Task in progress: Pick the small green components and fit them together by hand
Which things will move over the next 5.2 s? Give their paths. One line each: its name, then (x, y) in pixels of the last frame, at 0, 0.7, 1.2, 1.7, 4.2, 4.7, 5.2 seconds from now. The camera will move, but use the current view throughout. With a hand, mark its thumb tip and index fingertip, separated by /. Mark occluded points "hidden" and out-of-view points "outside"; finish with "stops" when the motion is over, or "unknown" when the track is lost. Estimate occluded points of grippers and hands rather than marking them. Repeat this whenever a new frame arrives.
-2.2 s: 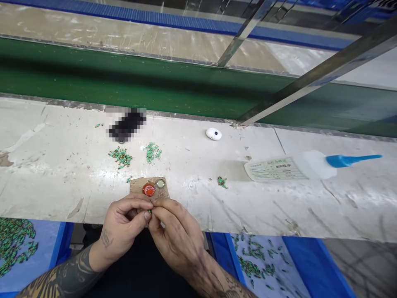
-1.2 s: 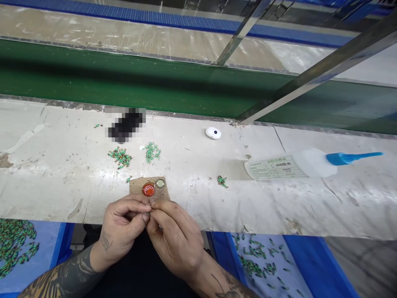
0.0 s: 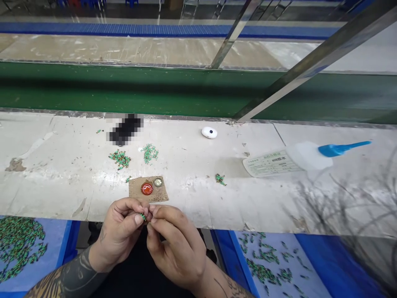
small green beetle-shaped component: (144, 218) (157, 226) (188, 203) (215, 177) hidden hidden hidden
left hand: (145, 217)/(141, 214) (158, 227)/(150, 219) (159, 212)/(157, 201) (83, 188)/(81, 183) unknown
right hand: (154, 225)/(147, 222) (169, 236)/(165, 220) (188, 205)/(186, 200) (206, 183)/(203, 174) unknown

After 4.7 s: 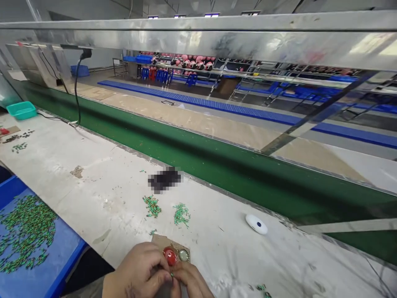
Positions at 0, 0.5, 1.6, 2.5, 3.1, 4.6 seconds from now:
small green beetle-shaped component: hidden (145, 201) (136, 221) (147, 238) (164, 264) (164, 273)
tiny light green plastic insert: hidden hidden (178, 259) (181, 263) (167, 264) hidden
left hand: (169, 270)/(168, 274) (146, 200)/(146, 200) (139, 222)/(136, 216) (148, 240)/(148, 235) (166, 266)/(167, 258) (164, 270)/(164, 269)

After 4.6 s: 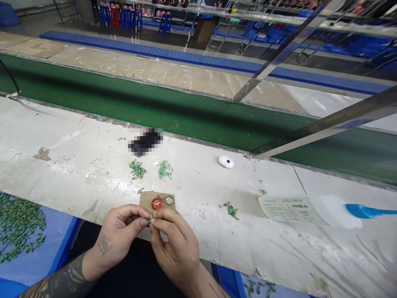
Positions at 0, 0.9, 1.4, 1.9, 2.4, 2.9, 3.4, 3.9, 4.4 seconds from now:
small green beetle-shaped component: (150, 221) (145, 268) outside outside (195, 269) (226, 246) (182, 254) (134, 263) hidden
left hand: (149, 218)/(150, 218) (145, 256)/(142, 258) outside outside (198, 269)/(195, 274) (229, 253)/(223, 246) (192, 288)/(184, 283) (137, 260)/(135, 262) (134, 242)/(131, 255)
right hand: (155, 224)/(149, 225) (150, 268)/(138, 274) outside outside (196, 275)/(199, 274) (233, 252)/(232, 253) (186, 289)/(193, 285) (132, 266)/(136, 266) (133, 247)/(135, 252)

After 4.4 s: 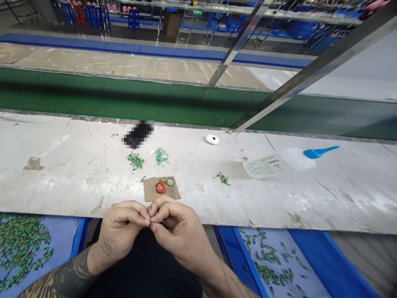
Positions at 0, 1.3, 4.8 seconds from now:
left hand: (149, 220)/(150, 229) (170, 199)/(167, 201) (115, 178)/(118, 172)
right hand: (150, 224)/(153, 226) (174, 199)/(176, 197) unknown

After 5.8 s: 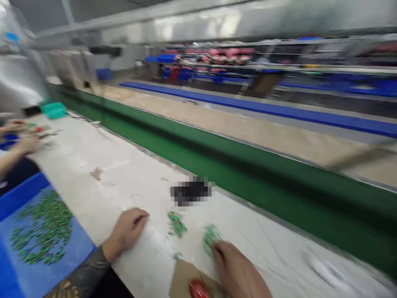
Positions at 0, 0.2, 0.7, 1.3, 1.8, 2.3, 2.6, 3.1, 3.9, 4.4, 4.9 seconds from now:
small green beetle-shaped component: (177, 256) (177, 256) (177, 256) (177, 256) (177, 256) (178, 254) (175, 251) (174, 248) (174, 252) (174, 255) outside
tiny light green plastic insert: hidden hidden (224, 239) (211, 284) outside outside outside outside outside outside outside
left hand: (145, 218)/(150, 217) (146, 214)/(147, 212) (143, 212)/(143, 209) (211, 279)/(207, 287) outside (174, 252)/(176, 251) (172, 251)/(172, 252) (174, 250)/(176, 248) (173, 249)/(174, 246) (175, 254)/(174, 248) outside/(198, 291)
right hand: (214, 247)/(214, 257) (225, 245)/(220, 245) (228, 241)/(226, 241) (216, 287)/(216, 292) outside outside outside outside outside outside outside

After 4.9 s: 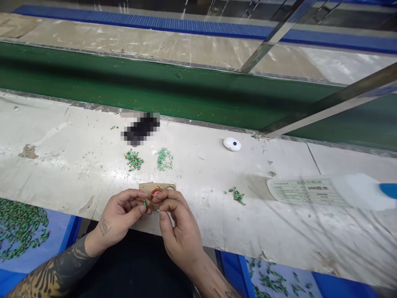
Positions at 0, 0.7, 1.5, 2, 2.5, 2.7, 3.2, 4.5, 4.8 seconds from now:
small green beetle-shaped component: (145, 204) (146, 206) (153, 216) (153, 217) (153, 220) (153, 222) (152, 226) stops
left hand: (148, 204)/(148, 198) (148, 209)/(145, 200) (156, 217)/(155, 208) (155, 218)/(155, 209) (154, 218)/(155, 216) (153, 220)/(155, 219) (151, 226)/(153, 220) (150, 228)/(150, 224) (153, 228)/(150, 223)
right hand: (162, 211)/(159, 214) (164, 215)/(161, 215) (159, 215)/(154, 217) (159, 216)/(154, 219) (157, 222)/(151, 223) (159, 222)/(154, 225) (157, 224)/(152, 230) (155, 231)/(148, 231) (156, 230)/(151, 232)

